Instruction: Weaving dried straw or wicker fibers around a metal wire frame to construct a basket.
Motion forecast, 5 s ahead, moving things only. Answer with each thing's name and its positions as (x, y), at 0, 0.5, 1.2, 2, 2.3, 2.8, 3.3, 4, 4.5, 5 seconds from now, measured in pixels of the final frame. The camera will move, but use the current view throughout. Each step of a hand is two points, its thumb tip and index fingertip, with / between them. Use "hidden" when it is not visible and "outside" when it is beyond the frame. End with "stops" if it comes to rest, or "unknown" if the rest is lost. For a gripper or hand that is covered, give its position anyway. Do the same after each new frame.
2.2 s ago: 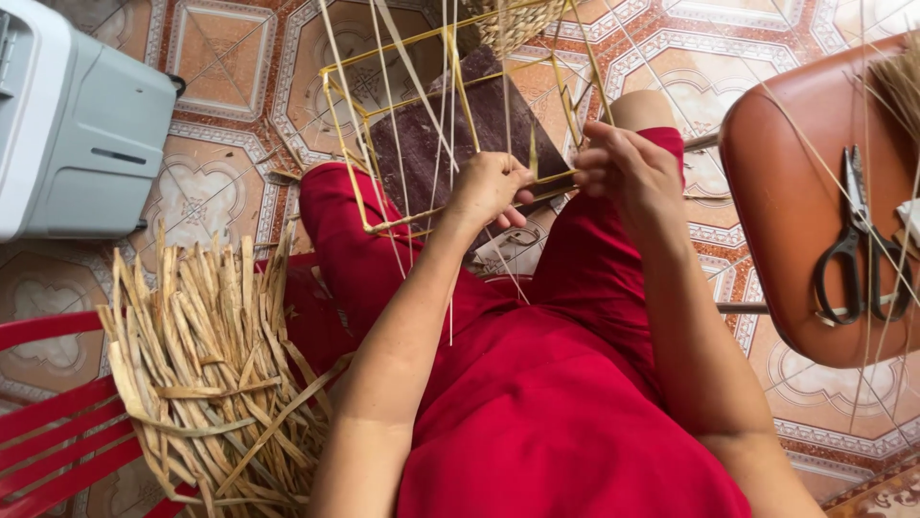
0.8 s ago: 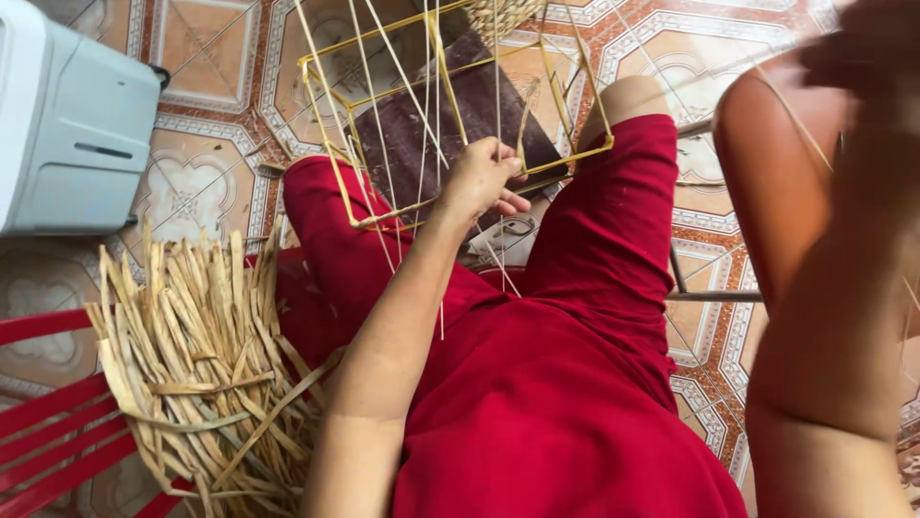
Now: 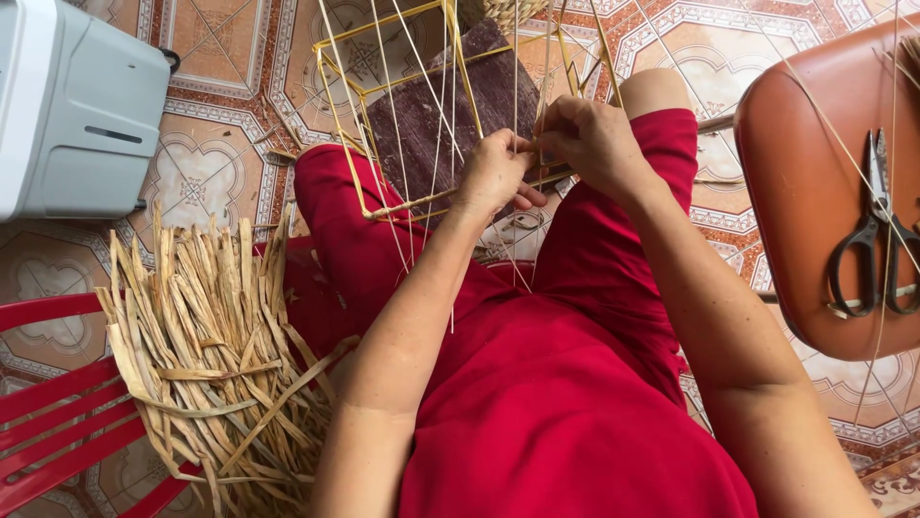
thin pale reed: (546, 79) (533, 87) (525, 87) (532, 88) (530, 86) (528, 82) (524, 75) (529, 65) (509, 73) (517, 61)
left hand: (535, 150)/(531, 152) (532, 153)/(538, 150) (539, 152)/(542, 155) (542, 149)/(537, 163) (543, 162)/(542, 149) (549, 150)/(542, 154) (537, 145)/(536, 148) (564, 149)/(557, 144) (541, 155)/(539, 162) (544, 154)/(540, 161)
right hand: (544, 141)/(547, 133) (575, 177)/(570, 173) (582, 166)/(577, 186) (552, 172)/(550, 153) (591, 163)/(586, 178) (570, 176)/(572, 143) (593, 163)/(589, 168) (594, 134)/(581, 142) (889, 234)/(900, 235) (914, 240)/(916, 244)

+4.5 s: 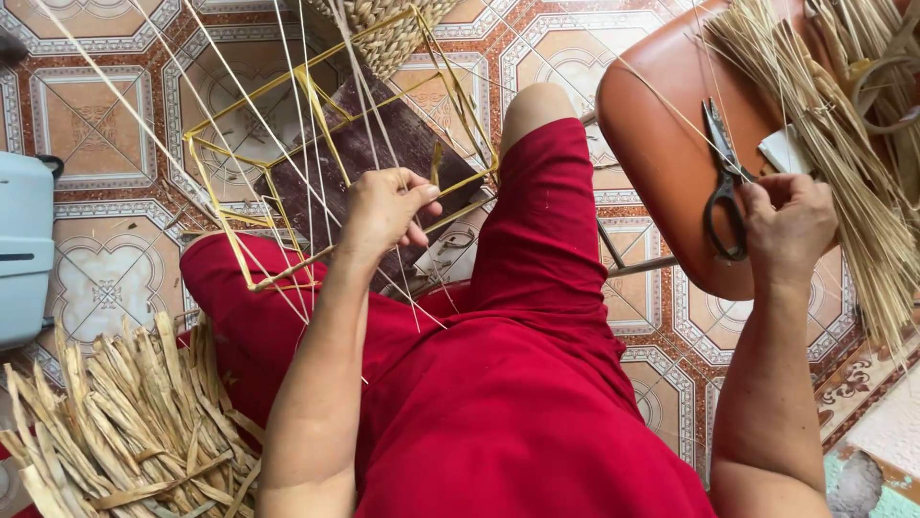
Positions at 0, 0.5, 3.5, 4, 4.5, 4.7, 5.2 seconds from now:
thin pale reed: (378, 118) (382, 106) (388, 114) (388, 110) (355, 118) stops
thin pale reed: (690, 127) (704, 123) hidden (506, 66) (405, 120) (405, 123) (385, 120)
left hand: (431, 187)/(432, 193) (434, 185)/(433, 192) (424, 183)/(427, 182) (424, 182)/(426, 180) stops
right hand: (751, 187)/(759, 186) (773, 187)/(777, 189) unknown

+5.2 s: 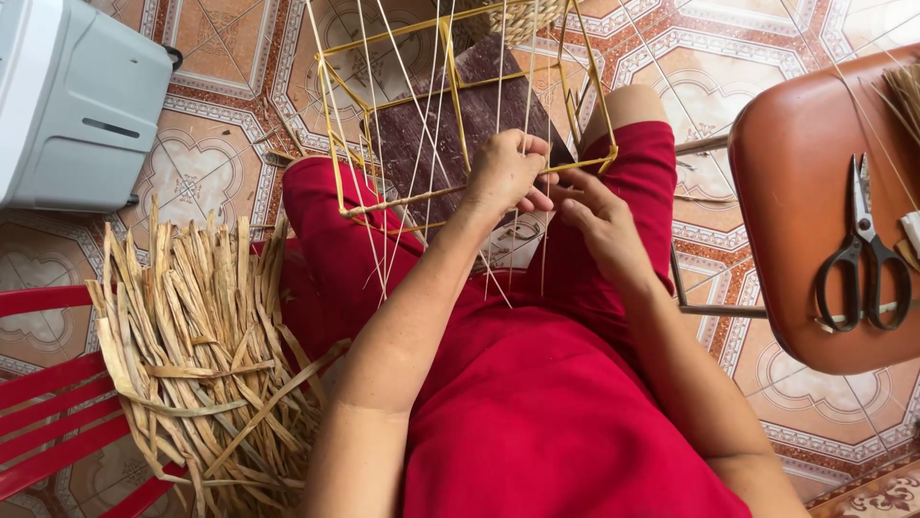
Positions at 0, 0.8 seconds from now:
right hand: (570, 194)/(563, 177) (565, 156)/(557, 174)

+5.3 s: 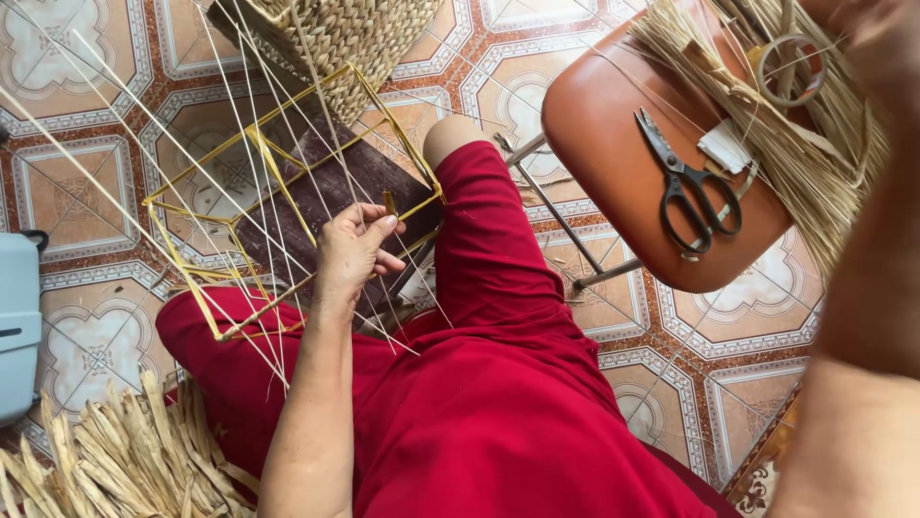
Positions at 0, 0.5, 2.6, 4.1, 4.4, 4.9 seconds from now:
thin pale reed: (336, 144) (338, 141) (310, 150) stops
flat dried straw strip: hidden hidden hidden (533, 166) (520, 171) (501, 110)
right hand: (880, 50)/(852, 67) (782, 55)/(780, 53) (630, 147)/(636, 138) (397, 213)/(399, 211) (409, 212)/(406, 190) (398, 178)/(398, 170)

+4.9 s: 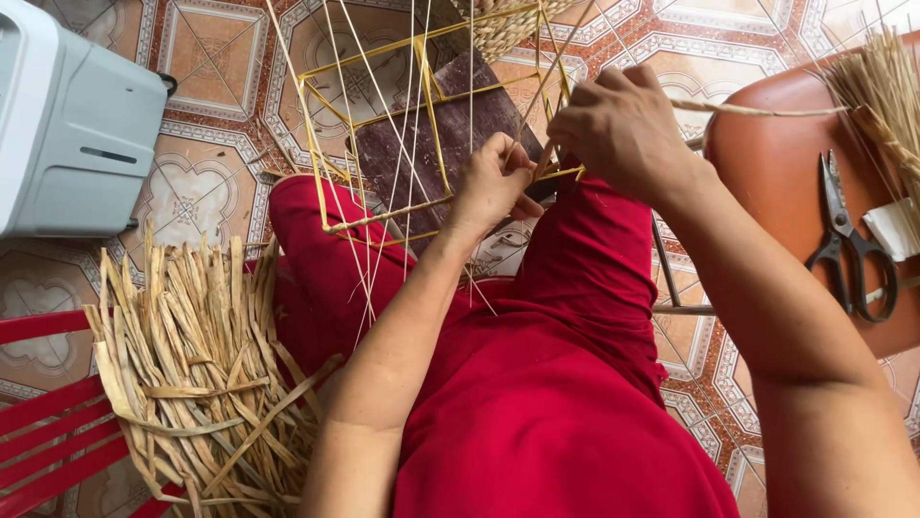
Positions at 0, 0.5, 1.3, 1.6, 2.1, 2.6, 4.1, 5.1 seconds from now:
thin pale reed: (471, 83) (475, 85) (524, 104) (496, 75) (508, 79) (511, 84) (510, 76) (514, 72)
flat dried straw strip: (697, 107) (541, 83) (599, 212) (660, 158) (562, 79) (551, 69) (550, 80) (544, 75)
left hand: (531, 165)/(522, 163) (537, 163)/(523, 161) (519, 157)/(518, 157) (523, 160)/(518, 143) (540, 165)/(528, 158) (541, 164)/(539, 165) stops
right hand: (554, 141)/(555, 133) (555, 207)/(550, 175) (587, 191)/(570, 201) (618, 110)/(576, 121) (658, 92)/(610, 101) (811, 209)/(801, 200) outside (828, 81)/(808, 84)

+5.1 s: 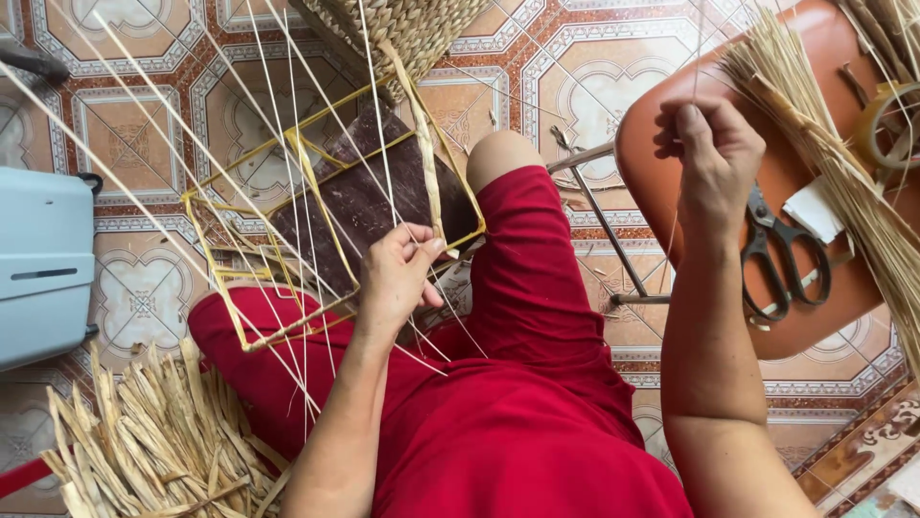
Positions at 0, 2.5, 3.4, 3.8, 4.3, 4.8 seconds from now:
yellow wire basket frame: (333, 213) (314, 209) (321, 225) stops
thin pale reed: (384, 155) (364, 139) hidden hidden hidden hidden
small bundle of thin reeds: (841, 173) (841, 173) (809, 194) (811, 204) (829, 212) (827, 195)
left hand: (437, 239)/(439, 238) (425, 230)/(425, 228) (541, 132)/(543, 120) (597, 60)/(589, 54) (636, 4)/outside (600, 8)/(589, 11)

